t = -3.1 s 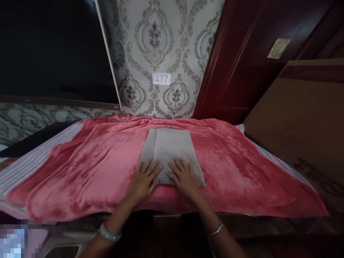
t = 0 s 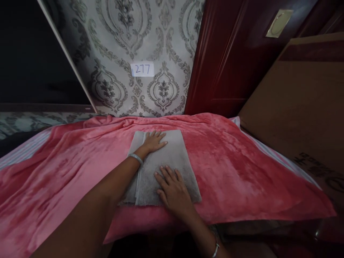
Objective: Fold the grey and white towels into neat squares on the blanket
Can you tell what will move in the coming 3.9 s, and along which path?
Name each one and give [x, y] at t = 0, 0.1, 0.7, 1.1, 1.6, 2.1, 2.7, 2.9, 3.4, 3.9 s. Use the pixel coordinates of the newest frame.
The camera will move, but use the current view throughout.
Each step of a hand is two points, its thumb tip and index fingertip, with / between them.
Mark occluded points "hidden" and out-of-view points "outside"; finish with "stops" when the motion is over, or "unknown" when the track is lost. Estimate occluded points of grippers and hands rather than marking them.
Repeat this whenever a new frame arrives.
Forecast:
left hand: [167, 143]/[165, 134] [167, 142]/[165, 134] [166, 141]/[163, 134] [156, 160]/[159, 155] [149, 164]/[154, 155] [150, 147]/[151, 139] [151, 139]/[150, 133] [151, 140]/[150, 133] [150, 139]/[149, 132] [144, 154]/[147, 146]

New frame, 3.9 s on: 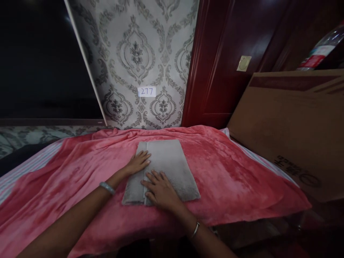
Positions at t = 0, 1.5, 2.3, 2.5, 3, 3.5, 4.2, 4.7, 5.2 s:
left hand: [149, 161]/[150, 154] [155, 178]/[157, 168] [157, 184]/[160, 171] [158, 184]/[160, 172] [157, 186]/[160, 172] [157, 186]/[160, 172] [157, 185]/[160, 172] [157, 184]/[160, 172] [150, 183]/[154, 176]
right hand: [144, 195]/[140, 183] [161, 190]/[158, 179] [170, 169]/[169, 159] unknown

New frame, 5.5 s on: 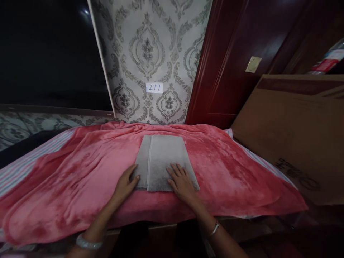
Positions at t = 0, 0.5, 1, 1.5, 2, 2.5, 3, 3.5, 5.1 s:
grey folded towel: [164, 161] [164, 161] [164, 161] [165, 160] [165, 160] [168, 167] [171, 175] [178, 183] [164, 173]
left hand: [138, 174]/[138, 165] [137, 175]/[135, 165] [141, 172]/[136, 161] [139, 163]/[139, 157] [141, 166]/[136, 158] [145, 171]/[138, 156] [144, 169]/[130, 154] unknown
right hand: [169, 180]/[166, 169] [166, 184]/[165, 170] [153, 192]/[154, 170] [161, 185]/[154, 166] [165, 181]/[156, 165] [179, 188]/[169, 173] [209, 191]/[199, 182] [226, 199]/[216, 189] [189, 158]/[184, 159]

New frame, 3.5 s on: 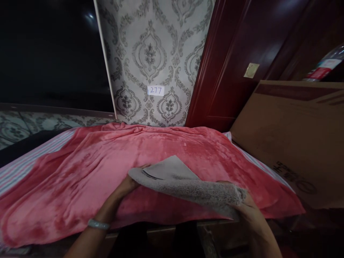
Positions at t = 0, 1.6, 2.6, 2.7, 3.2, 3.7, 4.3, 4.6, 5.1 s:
grey folded towel: [178, 184] [164, 174] [164, 170] stops
right hand: [225, 201]/[216, 190] [189, 160]/[184, 161] [190, 166]/[188, 161] [189, 167]/[188, 161] [190, 169]/[188, 165] [169, 161]/[169, 151] [169, 164]/[171, 155] stops

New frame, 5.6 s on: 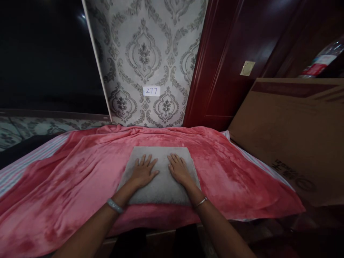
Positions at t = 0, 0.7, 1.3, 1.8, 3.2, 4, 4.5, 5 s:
left hand: [157, 171]/[156, 160] [149, 155]/[149, 150] [163, 155]/[162, 149] [148, 153]/[145, 148] [159, 188]/[158, 173] [135, 187]/[133, 175] [126, 185]/[123, 177] [123, 184]/[124, 177]
right hand: [169, 165]/[167, 156] [174, 151]/[172, 145] unknown

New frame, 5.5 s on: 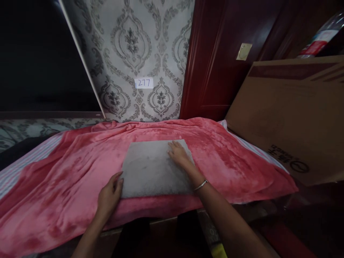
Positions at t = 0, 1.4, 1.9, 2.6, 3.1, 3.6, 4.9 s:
left hand: [122, 179]/[122, 173] [157, 157]/[158, 149] [156, 156]/[153, 148] [142, 151]/[139, 147] [158, 148]/[158, 143] [158, 148]/[158, 143] [145, 150]/[142, 145]

